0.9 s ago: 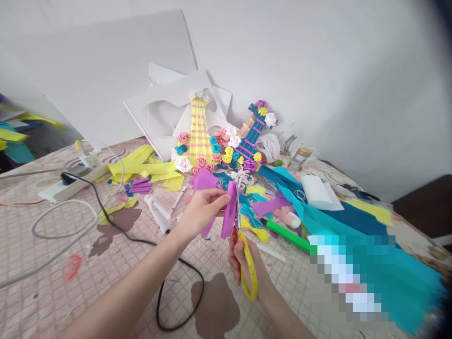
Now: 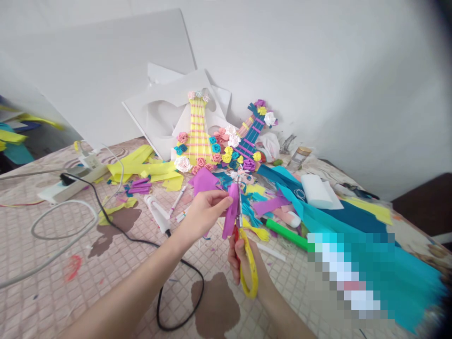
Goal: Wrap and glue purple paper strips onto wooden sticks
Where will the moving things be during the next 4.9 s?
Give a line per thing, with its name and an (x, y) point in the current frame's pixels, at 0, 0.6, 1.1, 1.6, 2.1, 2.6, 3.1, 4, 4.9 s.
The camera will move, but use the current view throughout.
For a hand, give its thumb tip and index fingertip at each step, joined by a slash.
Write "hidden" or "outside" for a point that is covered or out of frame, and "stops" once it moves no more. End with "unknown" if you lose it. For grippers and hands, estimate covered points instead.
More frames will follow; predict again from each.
red and yellow scissors: (242, 239) (244, 232) (270, 222) (282, 239) (288, 291) (291, 292) (291, 292) (287, 291) (292, 299)
folded purple paper strip: (230, 211) (229, 209) (227, 206) (231, 220) (210, 229) (209, 233) (215, 234) (225, 236) (234, 202)
left hand: (237, 200)/(237, 205) (234, 195)/(231, 203) (232, 194)/(231, 202) (229, 207)/(229, 212) (215, 217)/(215, 220) (209, 218)/(211, 223) (212, 220)/(221, 226) (233, 236)/(232, 235) (233, 201)/(234, 200)
right hand: (238, 237)/(231, 251) (244, 229)/(236, 248) (288, 204)/(261, 223) (268, 228)/(275, 231) (294, 301)/(291, 273) (216, 248)/(216, 241) (221, 238)/(221, 243) (309, 320)/(303, 316) (302, 318)/(292, 293)

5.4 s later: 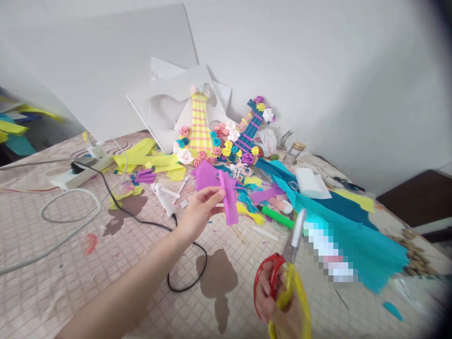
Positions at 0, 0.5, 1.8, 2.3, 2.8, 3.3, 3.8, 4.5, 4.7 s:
red and yellow scissors: (286, 273) (253, 257) (244, 250) (243, 250) (243, 248) (243, 249) (246, 251) stops
folded purple paper strip: (229, 198) (237, 182) (234, 183) (233, 182) (233, 182) (232, 183) (236, 185) (241, 189) (241, 189)
left hand: (226, 192)/(226, 194) (234, 174)/(240, 177) (231, 176)/(241, 178) (231, 175)/(240, 178) (231, 175)/(239, 180) (230, 175)/(240, 179) (232, 176)/(242, 179) (240, 183)/(245, 187) (240, 183)/(245, 187)
right hand: (267, 277)/(257, 270) (244, 286)/(239, 243) (238, 244)/(232, 250) (235, 250)/(233, 253) (242, 241)/(233, 254) (241, 244)/(231, 256) (240, 245)/(232, 257) (240, 243)/(236, 253) (243, 242)/(236, 254)

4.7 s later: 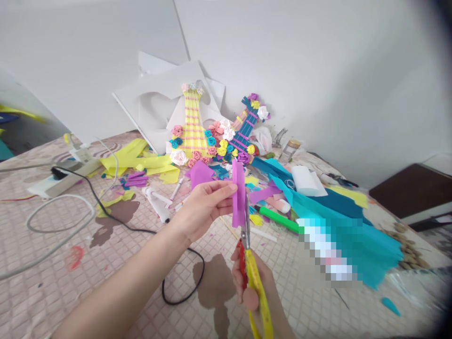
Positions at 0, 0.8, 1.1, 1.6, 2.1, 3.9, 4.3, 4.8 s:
folded purple paper strip: (238, 193) (238, 193) (237, 193) (238, 194) (240, 198) (243, 200) stops
left hand: (237, 186)/(242, 190) (239, 186)/(243, 188) (238, 185)/(245, 188) (239, 186)/(246, 188) (243, 190)/(248, 193) (246, 193)/(249, 194) (246, 193)/(250, 194) (248, 195)/(251, 195)

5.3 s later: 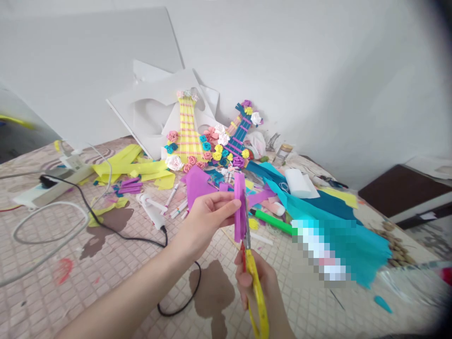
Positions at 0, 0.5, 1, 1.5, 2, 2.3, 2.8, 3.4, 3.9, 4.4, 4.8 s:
red and yellow scissors: (249, 258) (251, 258) (251, 258) (251, 258) (252, 258) (254, 258) (255, 258) (255, 259) stops
folded purple paper strip: (239, 206) (241, 210) (241, 210) (241, 210) (243, 213) (245, 214) (244, 216) (244, 217) (245, 219) (245, 220) (246, 223)
left hand: (243, 200)/(246, 200) (245, 203)/(248, 204) (245, 204)/(247, 204) (245, 204)/(247, 204) (247, 208)/(248, 206) (250, 211)/(252, 210) (249, 211)/(252, 209) (249, 212)/(252, 210) (250, 216)/(255, 216) (251, 216)/(254, 216) (252, 217)/(257, 219)
right hand: (235, 265)/(236, 266) (236, 265)/(238, 265) (235, 263)/(238, 264) (237, 264)/(238, 267) (239, 265)/(239, 266) (242, 266)/(240, 265) (241, 270)/(241, 268) (246, 262)/(243, 268) (245, 273)/(242, 269) (244, 270)/(244, 270) (251, 274)/(244, 269)

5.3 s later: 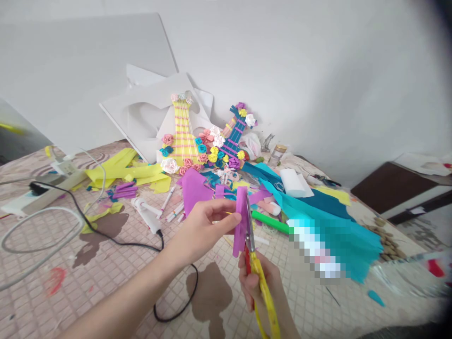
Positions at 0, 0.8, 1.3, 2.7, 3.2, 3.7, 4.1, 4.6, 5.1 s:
red and yellow scissors: (253, 261) (253, 260) (253, 260) (254, 257) (257, 197) (266, 235) (273, 266) (265, 261) (265, 261)
folded purple paper strip: (240, 222) (241, 225) (242, 226) (241, 227) (223, 204) (224, 203) (217, 211) (207, 221) (210, 227)
left hand: (245, 216)/(248, 216) (246, 217)/(250, 215) (246, 215)/(249, 214) (245, 218)/(248, 218) (226, 194)/(228, 194) (223, 194)/(224, 194) (219, 200)/(218, 202) (204, 209)/(208, 207) (209, 216)/(213, 220)
right hand: (248, 275)/(240, 272) (254, 273)/(239, 269) (251, 271)/(240, 271) (245, 265)/(242, 272) (247, 189)/(250, 205) unknown

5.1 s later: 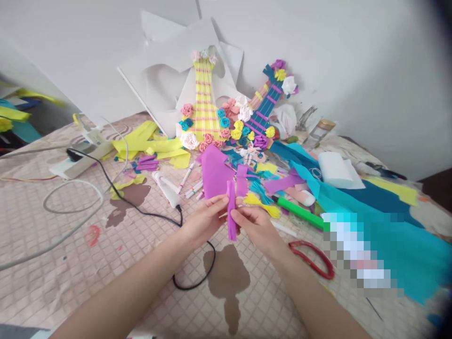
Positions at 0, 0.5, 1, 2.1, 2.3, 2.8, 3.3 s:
folded purple paper strip: (232, 211) (228, 220) (228, 219) (235, 217) (234, 216) (230, 208) (228, 199)
left hand: (231, 198)/(236, 203) (229, 198)/(232, 203) (227, 196)/(230, 201) (241, 214)/(241, 209) (240, 212)/(240, 209) (233, 206)/(239, 201) (233, 204)/(236, 200)
right hand: (231, 211)/(230, 227) (227, 231)/(227, 232) (230, 238)/(226, 229) (243, 236)/(232, 231) (241, 231)/(228, 228) (238, 215)/(230, 218) (289, 247)/(285, 239)

